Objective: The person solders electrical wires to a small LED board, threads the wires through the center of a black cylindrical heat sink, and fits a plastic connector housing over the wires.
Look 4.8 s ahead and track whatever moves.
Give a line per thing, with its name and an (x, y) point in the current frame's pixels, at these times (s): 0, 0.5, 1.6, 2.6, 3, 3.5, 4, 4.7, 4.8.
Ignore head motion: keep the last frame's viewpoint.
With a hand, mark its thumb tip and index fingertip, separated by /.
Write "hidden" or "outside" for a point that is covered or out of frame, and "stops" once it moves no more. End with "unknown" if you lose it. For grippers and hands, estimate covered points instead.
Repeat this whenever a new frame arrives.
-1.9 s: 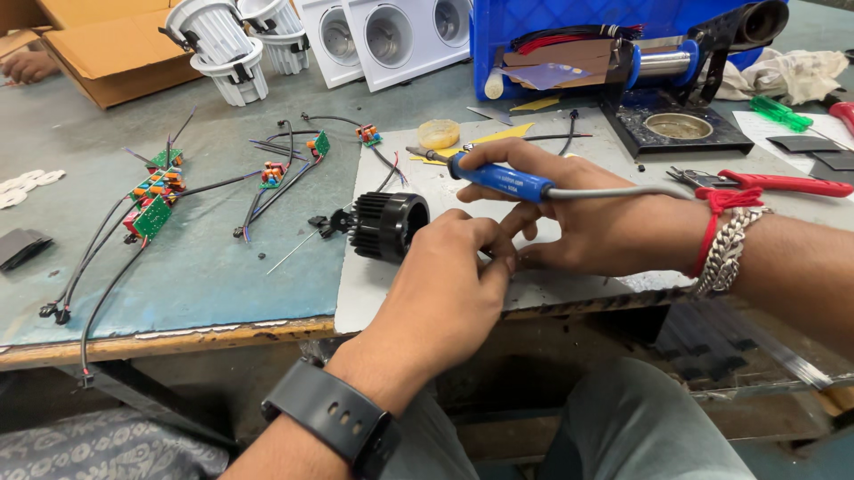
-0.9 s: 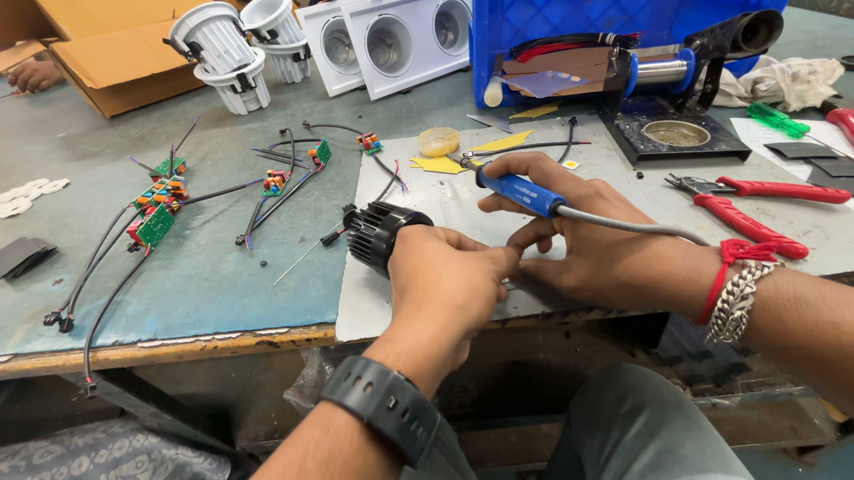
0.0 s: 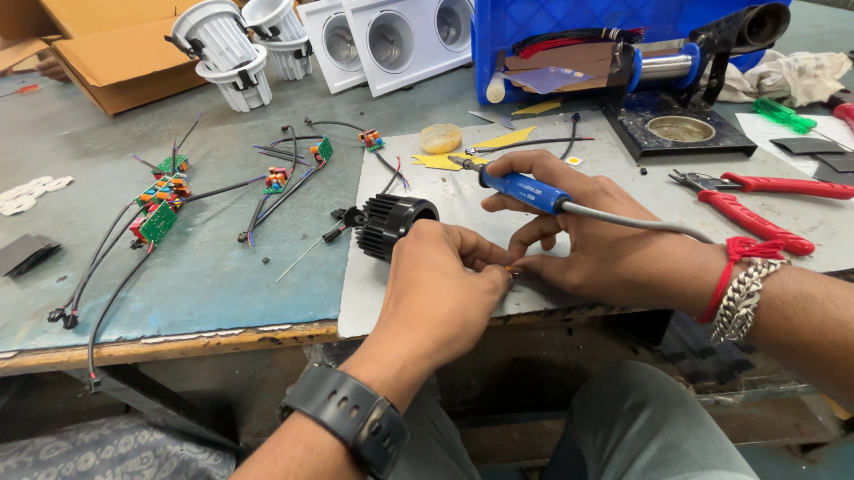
blue soldering iron: (518, 188) (518, 187) (517, 187) (521, 188) (521, 187) (522, 186) (524, 184) (778, 108) (767, 154)
black cable with connector: (343, 224) (478, 245) (484, 250) stops
left hand: (502, 267)/(502, 263) (498, 257)/(475, 235) (488, 256)/(456, 218) (493, 262)/(465, 226) (495, 264)/(466, 227) (497, 264)/(466, 226) (497, 268)/(466, 228) stops
right hand: (523, 263)/(487, 172) (519, 260)/(488, 170) (518, 263)/(487, 168) (515, 266)/(489, 169) (517, 266)/(489, 169) (517, 264)/(491, 167) (518, 266)/(497, 164) (781, 123)/(750, 93) (797, 155)/(758, 130)

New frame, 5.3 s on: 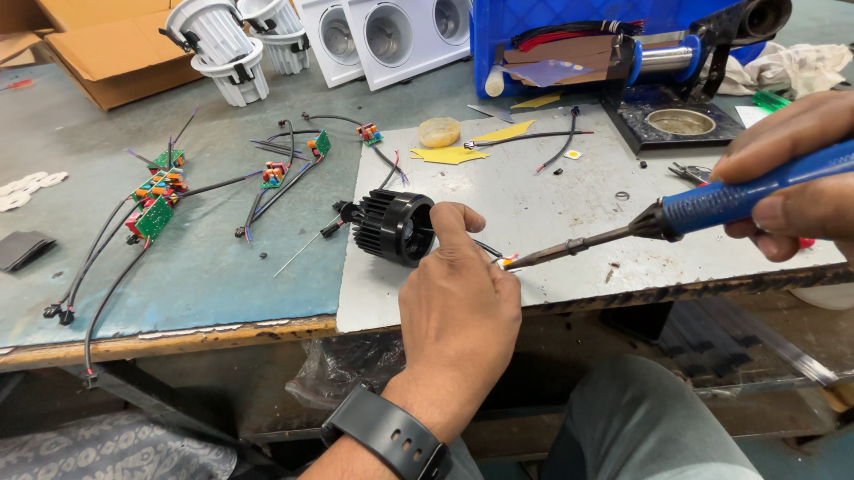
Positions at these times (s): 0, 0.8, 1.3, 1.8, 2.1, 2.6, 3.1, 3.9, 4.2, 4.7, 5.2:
blue soldering iron: (714, 205) (712, 207) (705, 215) (713, 209) (709, 212) (775, 144) (828, 8) (805, 13) (790, 22) (778, 16) (778, 16)
black cable with connector: (486, 247) (487, 249) (487, 249) (487, 250) (487, 249) (484, 248) (471, 244) (471, 244) (471, 244) (471, 236) (463, 240)
left hand: (492, 264)/(467, 226) (494, 267)/(467, 226) (495, 268)/(467, 225) (492, 268)/(467, 227) (495, 266)/(467, 226) (489, 267)/(464, 223) (488, 251)/(454, 202) (443, 260)/(451, 232) (442, 260)/(447, 239) (448, 245)/(438, 241) (448, 245)/(427, 241)
right hand: (773, 207)/(737, 179) (767, 207)/(727, 180) (766, 223)/(735, 187) (761, 200)/(742, 181) (753, 200)/(734, 185) (767, 177)/(767, 157) (786, 91)/(789, 67) (775, 33)/(790, 17) (778, 26)/(787, 21) (629, 155)/(665, 93) (610, 210)/(639, 150)

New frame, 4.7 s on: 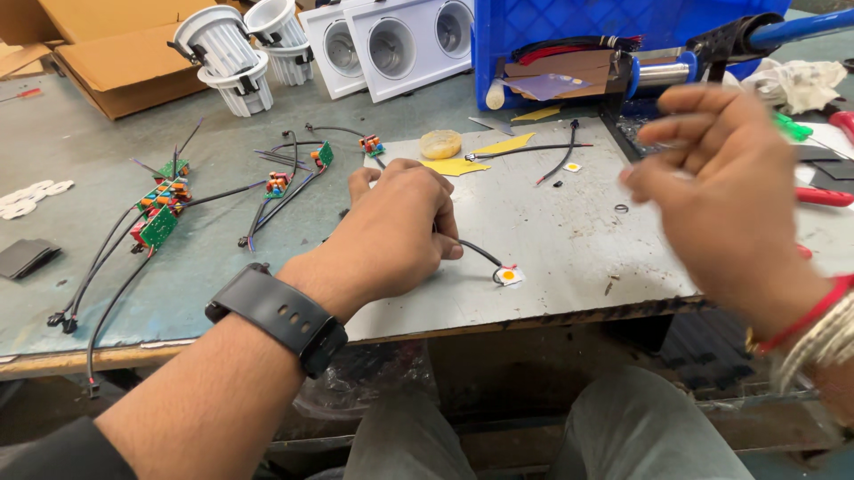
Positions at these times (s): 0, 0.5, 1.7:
black cable with connector: (475, 248) (468, 252) (136, 169)
left hand: (452, 257)/(443, 253) (452, 257)/(432, 253) outside
right hand: (633, 169)/(668, 107) (614, 223)/(643, 163) (612, 223)/(638, 170)

